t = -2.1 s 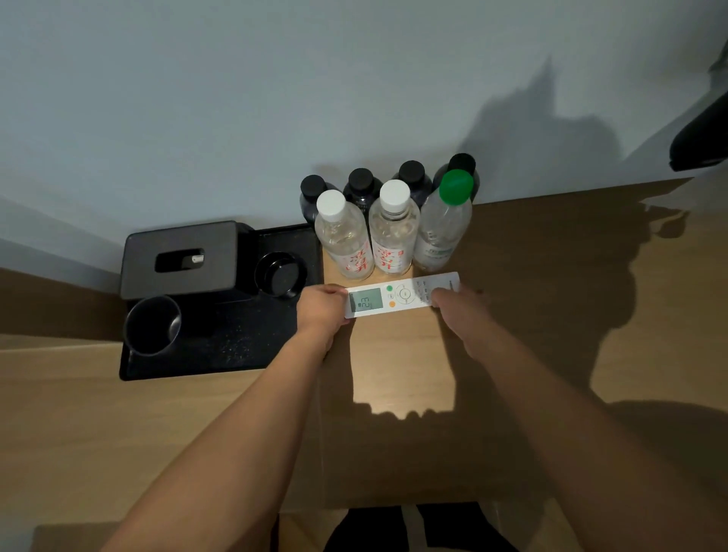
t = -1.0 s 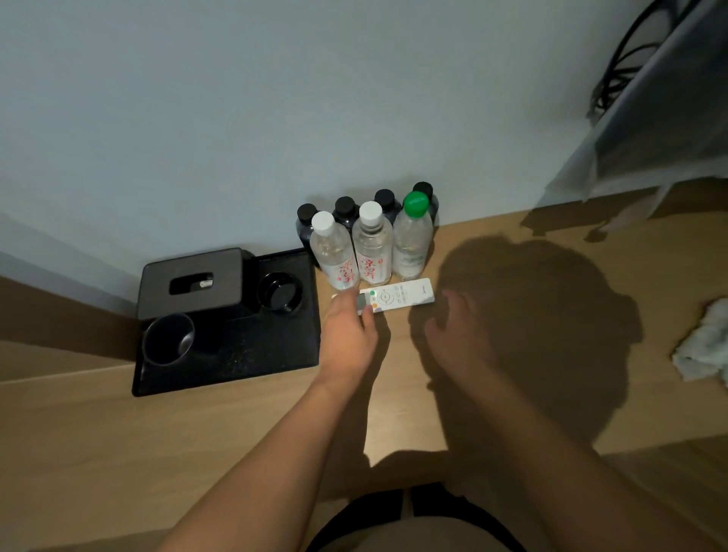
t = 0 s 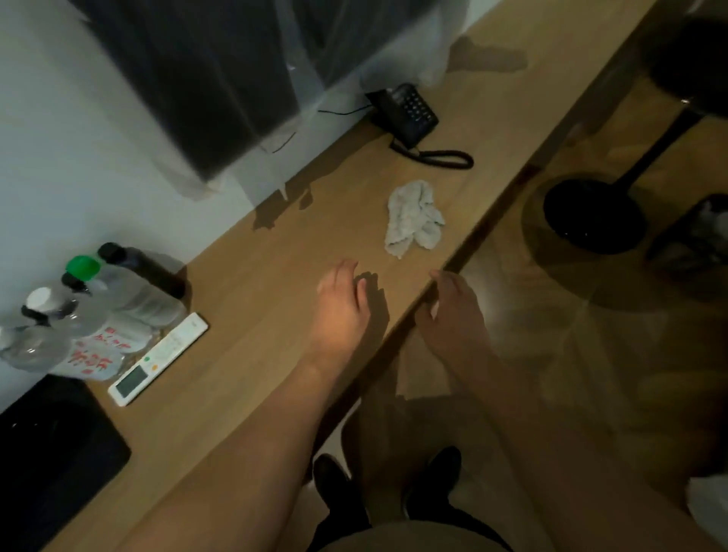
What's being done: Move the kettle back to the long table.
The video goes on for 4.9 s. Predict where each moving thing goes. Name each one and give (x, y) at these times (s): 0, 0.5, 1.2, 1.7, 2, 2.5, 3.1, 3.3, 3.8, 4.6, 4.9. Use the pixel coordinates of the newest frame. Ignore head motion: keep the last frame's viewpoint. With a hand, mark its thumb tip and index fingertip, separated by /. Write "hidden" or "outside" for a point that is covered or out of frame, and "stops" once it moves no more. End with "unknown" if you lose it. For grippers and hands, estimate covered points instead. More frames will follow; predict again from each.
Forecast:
left hand: (363, 279)/(355, 259) (635, 262)/(630, 239) outside outside outside outside outside outside outside outside outside
right hand: (418, 301)/(431, 269) (694, 320)/(718, 291) outside outside outside outside outside outside outside outside outside

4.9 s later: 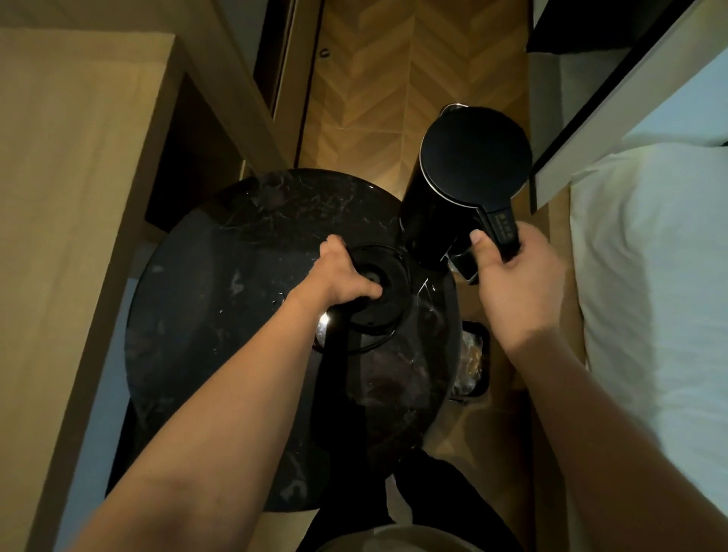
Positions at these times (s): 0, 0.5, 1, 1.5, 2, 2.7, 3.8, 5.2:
black electric kettle: (466, 186) (294, 233) outside outside hidden hidden hidden hidden
round black kettle base with cord: (371, 290) (233, 342) outside outside outside hidden hidden hidden
left hand: (380, 292)/(345, 247) (252, 339)/(173, 316) outside outside unknown
right hand: (481, 232)/(486, 239) (311, 279)/(327, 278) outside outside unknown

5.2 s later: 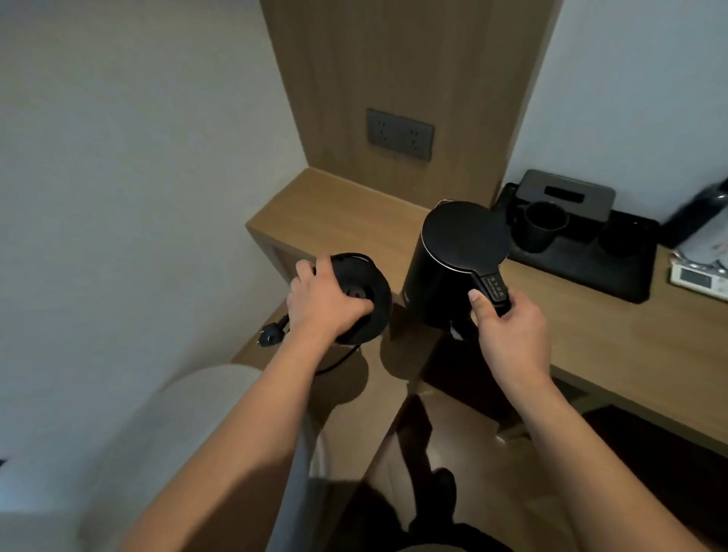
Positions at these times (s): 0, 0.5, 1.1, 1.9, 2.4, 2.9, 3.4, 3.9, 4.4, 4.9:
black electric kettle: (457, 265) (532, 222) (540, 213) (475, 200) (500, 210) (537, 204) (467, 196) (457, 202) (452, 212) (452, 212)
round black kettle base with cord: (353, 298) (437, 214) (453, 216) (441, 204) (441, 204) (451, 206) (436, 207) (428, 214) (432, 213) (454, 204)
left hand: (370, 303)/(329, 257) (424, 244)/(417, 196) (442, 247)/(465, 220) (398, 232)/(407, 223) (420, 213)/(414, 207) (420, 199)/(427, 189) (390, 200)/(402, 193) (386, 207)/(392, 201) (406, 228)/(406, 222) (512, 170)/(526, 158)
right hand: (478, 288)/(484, 288) (554, 240)/(551, 247) (545, 221)/(549, 224) (493, 203)/(491, 212) (506, 218)/(514, 211) (549, 214)/(552, 215) (485, 201)/(488, 205) (464, 207)/(473, 212) (466, 214)/(480, 215) (504, 232)/(496, 242)

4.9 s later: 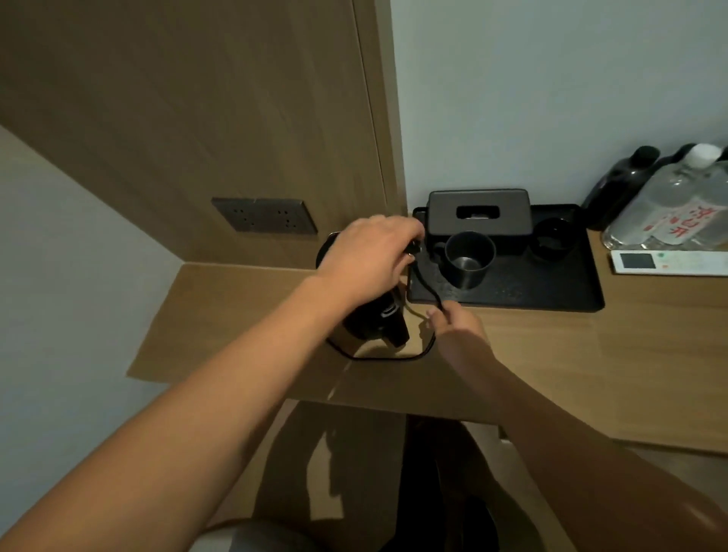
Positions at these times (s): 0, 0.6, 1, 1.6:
round black kettle base with cord: (359, 331) (343, 314) (336, 316) (338, 324)
left hand: (413, 251)/(423, 229) (334, 219)/(317, 218) (312, 246)/(305, 253) (321, 294)/(320, 297)
right hand: (433, 306)/(428, 318) (411, 262)/(401, 265) (394, 262)/(387, 262) (398, 251)/(393, 272)

